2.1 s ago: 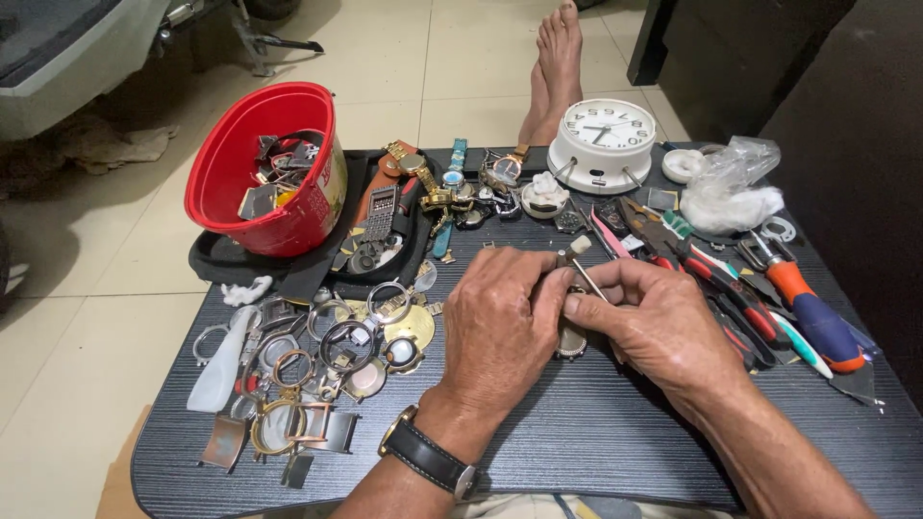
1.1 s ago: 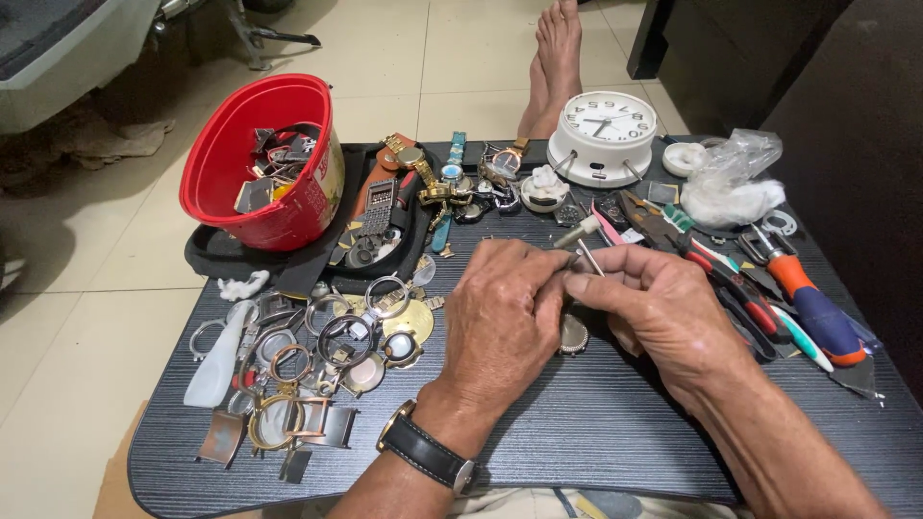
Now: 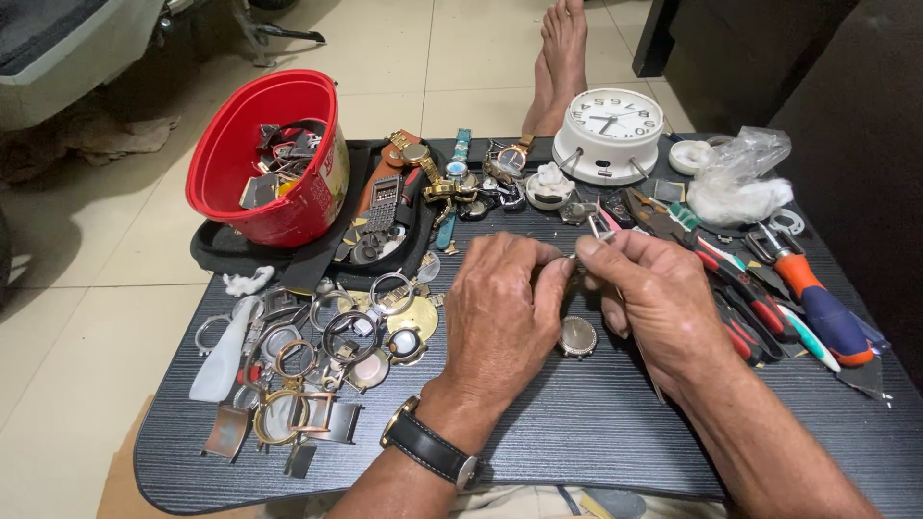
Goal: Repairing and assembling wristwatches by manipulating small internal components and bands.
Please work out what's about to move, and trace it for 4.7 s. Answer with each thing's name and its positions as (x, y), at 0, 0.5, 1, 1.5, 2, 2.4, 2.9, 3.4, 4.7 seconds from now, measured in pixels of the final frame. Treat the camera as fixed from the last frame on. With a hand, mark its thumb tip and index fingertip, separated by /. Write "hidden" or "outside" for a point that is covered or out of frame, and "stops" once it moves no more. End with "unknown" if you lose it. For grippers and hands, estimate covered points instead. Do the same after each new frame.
small watchmaker's hammer: (616, 281) (626, 287) (639, 284) (612, 277) (613, 276) (612, 274) (612, 275) (611, 274) (617, 282)
left hand: (564, 264)/(555, 268) (565, 266)/(559, 270) (563, 269)/(560, 273) (553, 252)/(559, 258) (528, 246)/(539, 246) (503, 252)/(506, 247) (502, 266)/(516, 249) (559, 277)/(574, 242) (568, 270)/(580, 269)
right hand: (583, 240)/(589, 265) (598, 230)/(602, 257) (628, 221)/(622, 241) (579, 272)/(577, 268) (587, 276)/(582, 271) (586, 274)/(581, 271) (583, 276)/(578, 270) (585, 282)/(575, 273) (589, 289)/(581, 271)

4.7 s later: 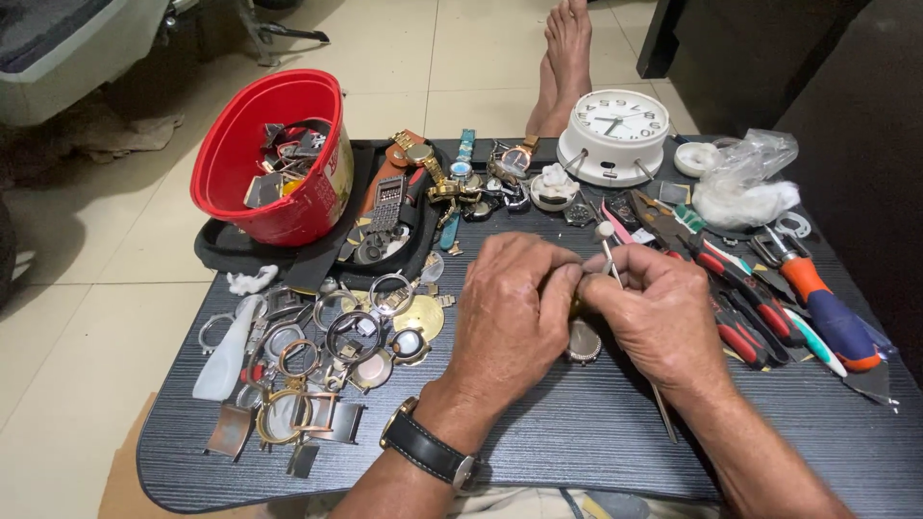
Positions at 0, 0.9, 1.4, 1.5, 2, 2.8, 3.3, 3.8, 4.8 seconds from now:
small watchmaker's hammer: (619, 283) (614, 288) (611, 288) (615, 287) (631, 286) (607, 284) (623, 280) (607, 298) (603, 286)
yellow slotted band holder block: hidden (566, 290) (552, 282) (553, 281) (538, 289) (549, 281) (551, 285) (555, 284) (563, 283)
thin steel pin punch: hidden hidden hidden hidden hidden (517, 225) (508, 229) (552, 249) (535, 244)
left hand: (570, 271)/(582, 269) (550, 276)/(562, 278) (555, 292)/(565, 290) (553, 294)/(566, 289) (569, 270)/(569, 267) (518, 231)/(533, 244) (514, 248)/(505, 222) (561, 276)/(555, 263) (536, 255)/(546, 246)
right hand: (591, 290)/(583, 271) (583, 297)/(580, 278) (582, 295)/(578, 287) (581, 292)/(581, 285) (575, 277)/(591, 258) (563, 289)/(572, 261) (568, 264)/(587, 249) (559, 302)/(578, 268) (578, 291)/(579, 270)

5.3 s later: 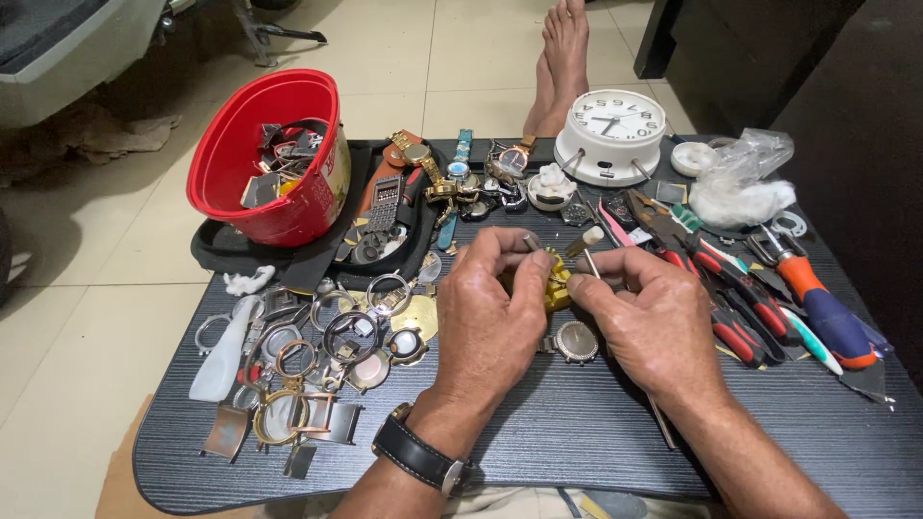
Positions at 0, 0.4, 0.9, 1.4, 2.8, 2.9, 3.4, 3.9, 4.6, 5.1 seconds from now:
small watchmaker's hammer: (601, 284) (600, 283) (601, 283) (601, 283) (613, 242) (609, 260) (618, 243) (584, 253) (592, 238) (640, 200)
thin steel pin punch: (532, 242) (534, 244) (535, 244) (543, 244) (568, 252) (569, 253) (567, 255) hidden hidden hidden
left hand: (538, 258)/(538, 249) (541, 263)/(536, 252) (542, 262)/(537, 253) (549, 263)/(546, 252) (562, 275)/(570, 263) (563, 273)/(568, 267) (557, 278)/(564, 266) (552, 281)/(560, 277) (558, 274)/(552, 274) (557, 273)/(550, 274)
right hand: (575, 289)/(575, 274) (576, 289)/(576, 274) (576, 289)/(578, 273) (573, 287)/(574, 274) (624, 268)/(613, 257) (619, 281)/(618, 265) (625, 265)/(621, 250) (562, 268)/(561, 263) (562, 247)/(577, 241) (591, 199)/(596, 223)

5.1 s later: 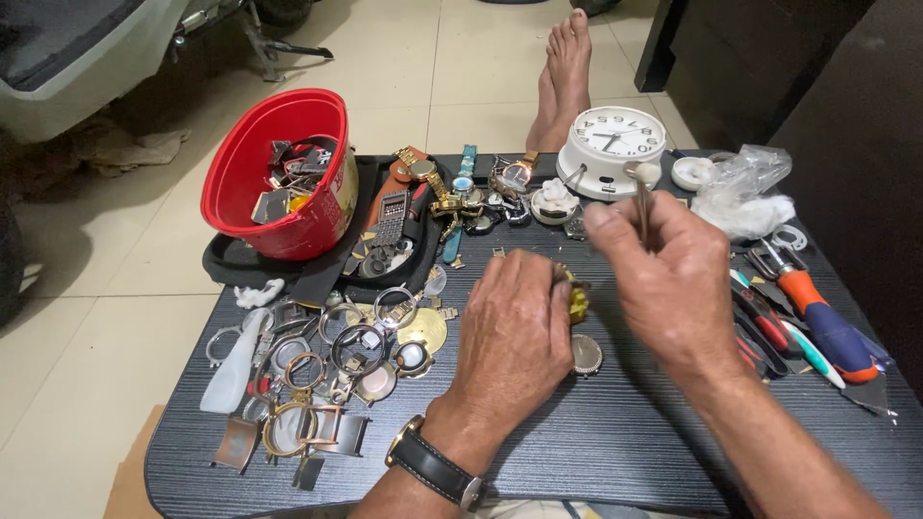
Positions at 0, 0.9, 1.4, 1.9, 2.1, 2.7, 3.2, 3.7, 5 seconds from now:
small watchmaker's hammer: (643, 219) (620, 288) (613, 296) (614, 294) (615, 297) (621, 298) (640, 293) (645, 319) (625, 330)
yellow slotted band holder block: (573, 298) (573, 298) (573, 298) (573, 298) (566, 303) (551, 298) (566, 288) (586, 294) (586, 294)
silver wristwatch with metal band: (584, 355) (584, 355) (584, 355) (584, 355) (584, 355) (584, 355) (584, 355) (584, 355) (575, 322)
short metal watch band section: hidden hidden hidden hidden hidden (520, 265) (524, 279) (508, 283) hidden
left hand: (562, 290)/(555, 291) (553, 283)/(554, 282) (554, 296)/(551, 298) (563, 294)/(554, 294) (557, 277)/(545, 293) (507, 258)/(506, 271) (496, 260)/(512, 262) (521, 287)/(514, 267) (600, 324)/(573, 314)
right hand: (595, 218)/(600, 241) (601, 305)/(597, 290) (582, 311)/(576, 302) (582, 310)/(578, 300) (582, 311)/(577, 303) (584, 310)/(580, 306) (611, 299)/(608, 283) (604, 332)/(600, 313) (587, 352)/(576, 337)

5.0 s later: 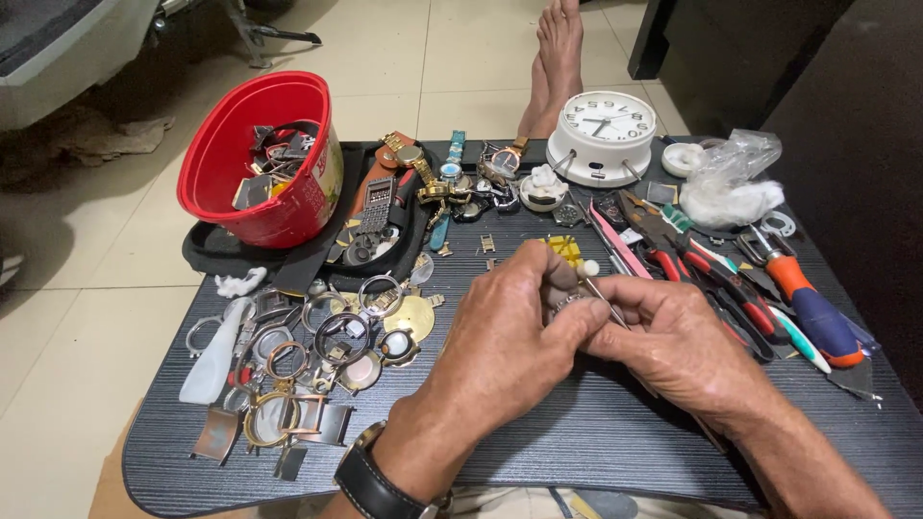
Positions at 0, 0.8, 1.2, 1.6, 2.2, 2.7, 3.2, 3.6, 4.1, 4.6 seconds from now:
small watchmaker's hammer: (617, 316) (629, 292) (657, 297) (650, 293) (632, 291) (655, 300) (640, 288) (642, 285) (643, 291) (645, 280)
silver wristwatch with metal band: (567, 307) (588, 301) (609, 276) (599, 266) (551, 270) (529, 250) (560, 253) (580, 261) (570, 259) (560, 269)
left hand: (592, 309)/(565, 298) (550, 274)/(550, 221) (557, 261)/(567, 228) (596, 284)/(594, 247) (576, 257)/(562, 276) (552, 245)/(561, 242) (548, 257)/(566, 244) (556, 263)/(571, 254) (557, 257)/(564, 253) (585, 284)/(561, 274)
right hand: (579, 338)/(568, 323) (609, 298)/(594, 288) (631, 267)/(624, 277) (626, 266)/(614, 263) (606, 270)/(590, 278) (627, 257)/(612, 239) (607, 276)/(596, 233) (607, 280)/(595, 255) (603, 278)/(604, 269) (613, 263)/(607, 260)

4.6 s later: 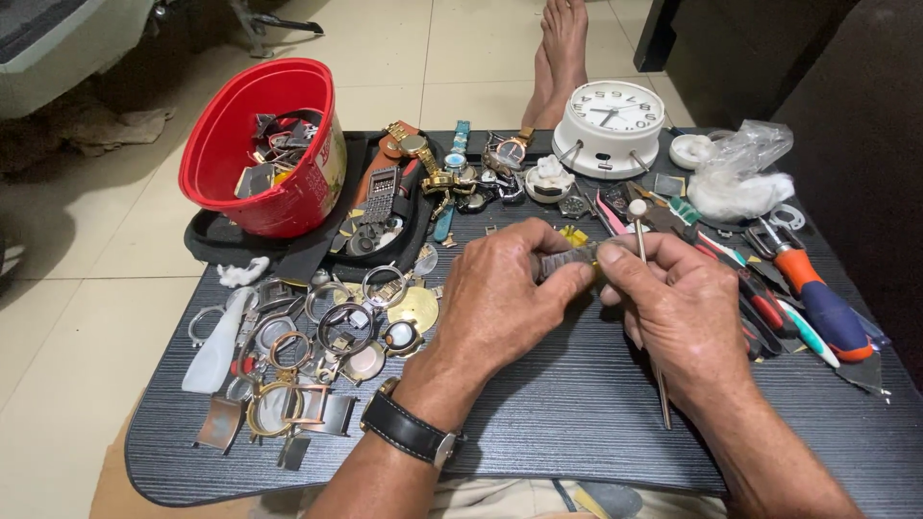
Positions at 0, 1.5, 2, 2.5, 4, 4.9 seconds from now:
small watchmaker's hammer: (645, 271) (649, 278) (637, 279) (644, 277) (613, 275) (626, 272)
yellow slotted band holder block: (574, 257) (569, 274) (569, 272) (564, 271) (543, 275) (547, 279)
silver wristwatch with metal band: (560, 261) (542, 253) (543, 251) (537, 246) (534, 261) (531, 261)
left hand: (584, 275)/(560, 265) (540, 262)/(539, 259) (540, 263)/(539, 256) (524, 256)/(535, 244) (513, 265)/(521, 257) (508, 269)/(515, 256)
right hand: (613, 254)/(607, 252) (610, 267)/(615, 240) (602, 277)/(601, 244) (607, 266)/(611, 244) (575, 284)/(585, 237) (590, 279)/(604, 237)

